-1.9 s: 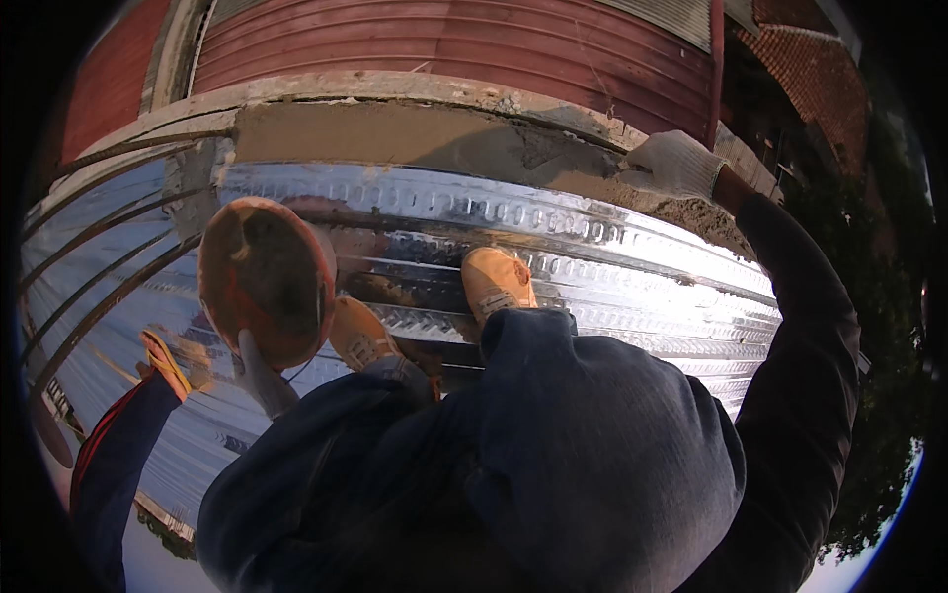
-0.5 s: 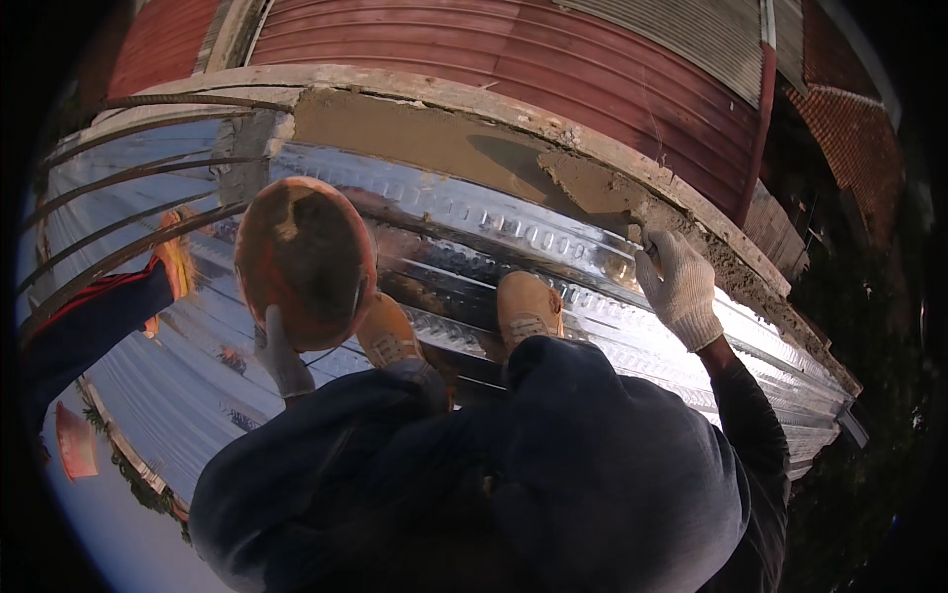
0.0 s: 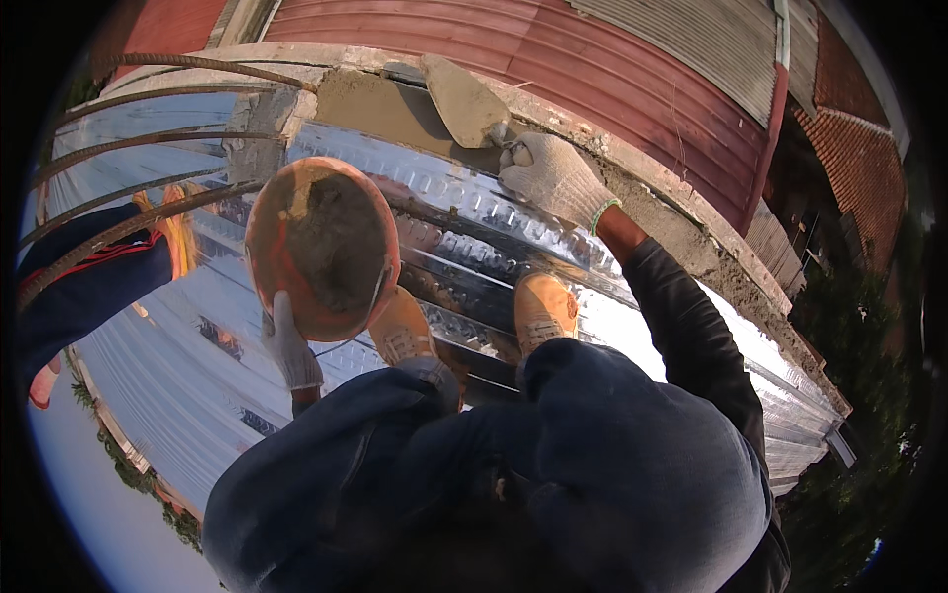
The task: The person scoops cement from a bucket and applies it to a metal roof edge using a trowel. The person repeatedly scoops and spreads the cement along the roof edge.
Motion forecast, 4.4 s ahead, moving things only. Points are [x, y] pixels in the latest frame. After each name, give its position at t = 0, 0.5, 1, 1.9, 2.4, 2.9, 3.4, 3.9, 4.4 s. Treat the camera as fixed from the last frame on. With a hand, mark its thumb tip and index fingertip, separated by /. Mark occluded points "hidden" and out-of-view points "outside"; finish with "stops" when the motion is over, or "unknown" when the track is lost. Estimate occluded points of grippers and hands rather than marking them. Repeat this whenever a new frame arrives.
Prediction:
orange plastic bucket: [323, 249] [330, 251] [357, 240] [348, 244] [324, 250] [325, 246] [323, 247] stops
metal trowel: [474, 110] [458, 126] [388, 202] [423, 244] [555, 173] [551, 205] [583, 185] [607, 230] [582, 176]
left hand: [280, 297]/[276, 281] [284, 299]/[285, 283] [313, 294]/[315, 313] [287, 282]/[289, 308] [273, 290]/[280, 283] [274, 285]/[279, 278] stops
right hand: [504, 176]/[513, 162] [505, 181]/[517, 167] [470, 232]/[481, 196] [501, 289]/[517, 284] [607, 238]/[616, 221] [595, 265]/[606, 254] [635, 246]/[646, 236] [644, 291]/[653, 281] [620, 237]/[630, 225]

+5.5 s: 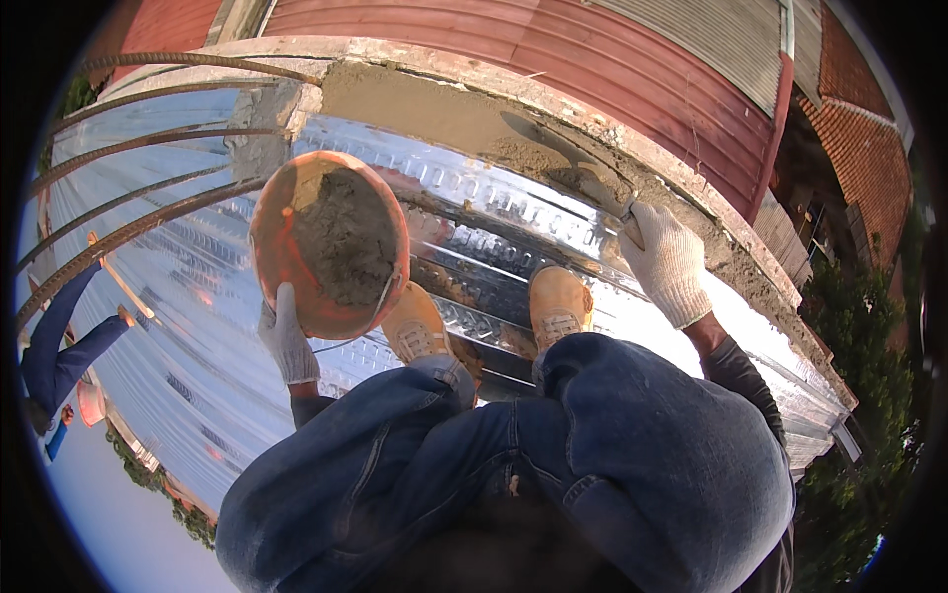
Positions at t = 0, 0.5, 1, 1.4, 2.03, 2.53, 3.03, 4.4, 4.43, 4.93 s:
orange plastic bucket: [329, 246] [330, 245] [330, 244] [332, 245] [381, 233] [346, 239] [340, 243] [339, 247] stops
metal trowel: [595, 166] [590, 203] [587, 189] [608, 219] [439, 203] [410, 233] [500, 141] [471, 127] [470, 127] [552, 135]
left hand: [282, 285]/[282, 273] [283, 286]/[283, 273] [284, 285]/[286, 275] [284, 287]/[286, 277] [342, 295]/[338, 313] [297, 286]/[300, 294] [293, 288]/[299, 286] [293, 293]/[293, 281] [292, 293]/[292, 281] [289, 289]/[288, 275]
right hand: [625, 236]/[632, 221] [634, 262]/[642, 255] [625, 259]/[633, 246] [644, 285]/[654, 278] [502, 260]/[522, 246] [489, 292]/[506, 295] [552, 211]/[565, 194] [536, 186]/[559, 175] [540, 185]/[562, 173] [624, 195]/[626, 193]

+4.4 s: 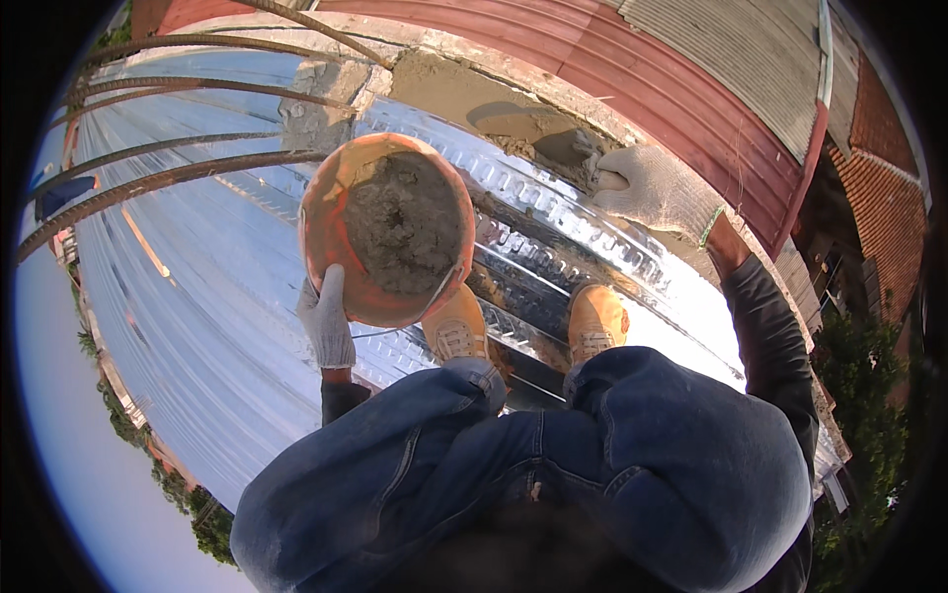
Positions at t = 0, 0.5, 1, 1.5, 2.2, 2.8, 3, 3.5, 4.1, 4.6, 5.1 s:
orange plastic bucket: [387, 230] [381, 227] [367, 226] [363, 228] [409, 225] [448, 230] [452, 223] [418, 205] [370, 219] [369, 222] [380, 222]
metal trowel: [542, 133] [617, 154] [692, 232] [691, 263] [625, 255] [493, 241] [502, 237] [570, 229] [762, 269] [727, 292] [711, 305]
left hand: [332, 269]/[332, 257] [331, 264]/[329, 250] [322, 262]/[322, 251] [321, 261]/[316, 250] [351, 273]/[349, 260] [429, 287]/[412, 295] [427, 277]/[413, 282] [361, 252]/[357, 255] [331, 258]/[324, 244] [329, 261]/[321, 246] [338, 264]/[337, 253]
right hand: [602, 201]/[621, 192] [676, 222]/[675, 220] [715, 307]/[720, 301] [716, 324]/[723, 325] [664, 324]/[674, 309] [535, 271]/[556, 265] [548, 289]/[568, 283] [621, 317]/[619, 303] [760, 336]/[769, 338] [737, 334]/[747, 330] [730, 347]/[737, 353]

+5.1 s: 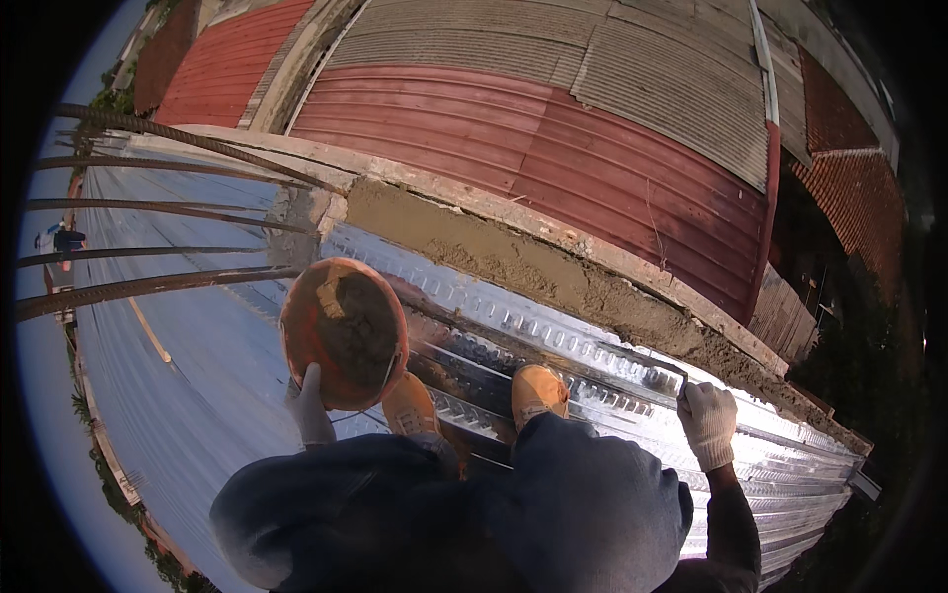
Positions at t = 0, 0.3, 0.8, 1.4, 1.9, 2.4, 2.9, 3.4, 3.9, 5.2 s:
metal trowel: [655, 363] [630, 351] [651, 345] [650, 344] [684, 352] [702, 370] [692, 342] [690, 343] [671, 349] [622, 322]
right hand: [683, 397]/[690, 399] [669, 369]/[675, 373] [675, 389]/[684, 387] [678, 383]/[685, 380] [709, 384]/[714, 381] [723, 400]/[729, 395] [715, 387]/[720, 384] [711, 383]/[717, 380] [696, 383]/[701, 379] [651, 364]/[656, 356]

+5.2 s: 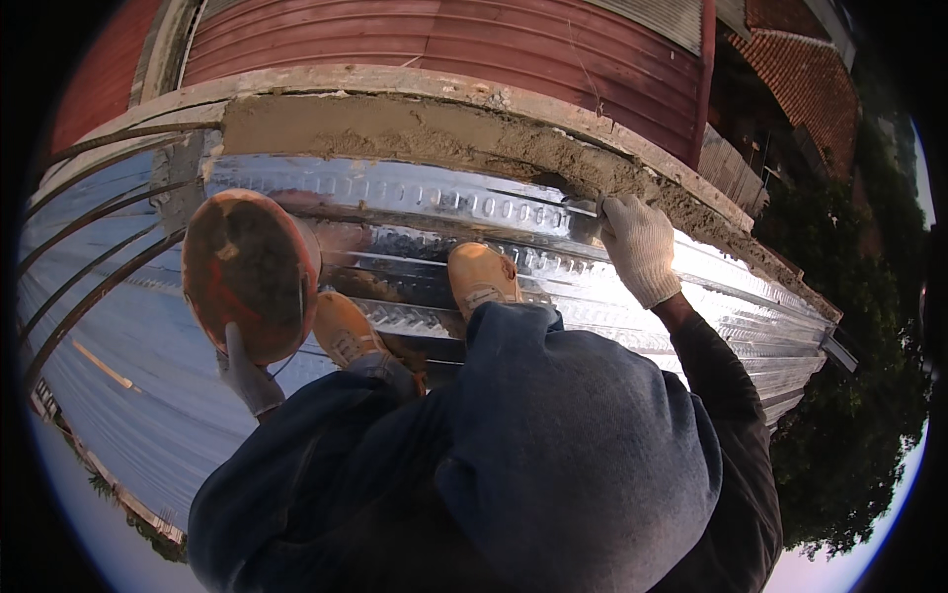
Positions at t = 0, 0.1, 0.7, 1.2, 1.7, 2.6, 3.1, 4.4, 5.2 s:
metal trowel: [563, 178] [558, 144] [534, 194] [595, 205] [476, 117] [437, 171] [392, 146] [350, 165] [332, 174]
left hand: [227, 329]/[224, 318] [227, 330]/[223, 319] [229, 328]/[224, 318] [231, 328]/[226, 316] [235, 328]/[230, 317] [236, 330]/[231, 318] [237, 328]/[234, 316] [239, 332]/[239, 322] [239, 337]/[241, 329]
right hand: [606, 222]/[610, 213] [602, 204]/[607, 193] [585, 243]/[588, 232] [634, 256]/[636, 249] [534, 175]/[536, 157] [501, 208]/[500, 193] [460, 185]/[458, 167] [415, 198]/[409, 179] [397, 203]/[389, 179]

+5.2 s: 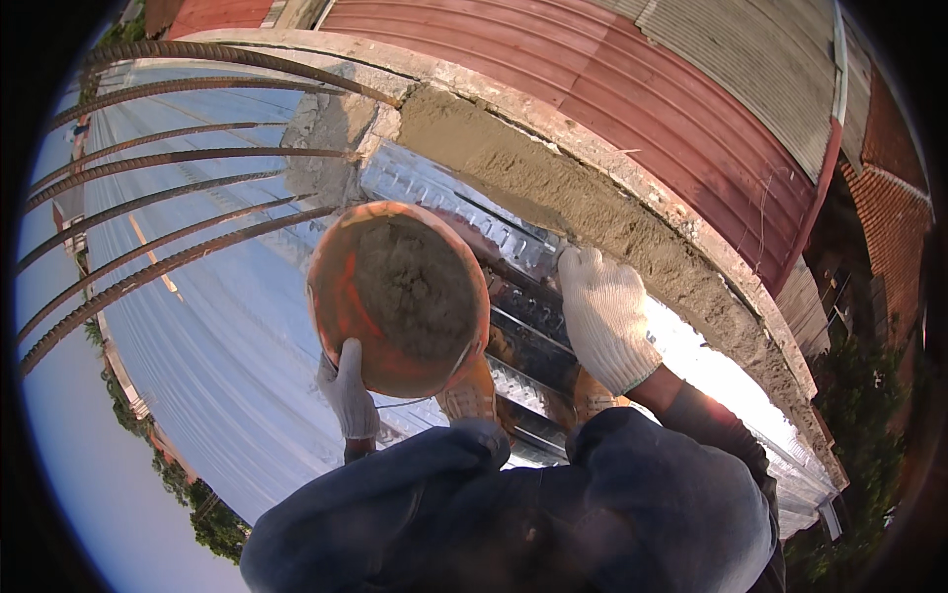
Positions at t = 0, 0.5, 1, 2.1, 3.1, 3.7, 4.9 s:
orange plastic bucket: [398, 299] [400, 299] [401, 298] [397, 290] [391, 286] [380, 284] [361, 272]
metal trowel: [521, 228] [511, 146] [491, 122] [529, 202] [607, 277] [665, 322] [747, 371]
left hand: [349, 339]/[351, 328] [349, 342]/[351, 332] [350, 342]/[353, 334] [349, 336]/[346, 317] [344, 330]/[342, 313] [339, 329]/[332, 311] [330, 315]/[321, 301]
right hand: [574, 290]/[578, 264] [553, 218]/[555, 190] [536, 197]/[539, 162] [577, 278]/[579, 256] [646, 337]/[651, 321] [685, 384]/[689, 373] [751, 416]/[753, 411]

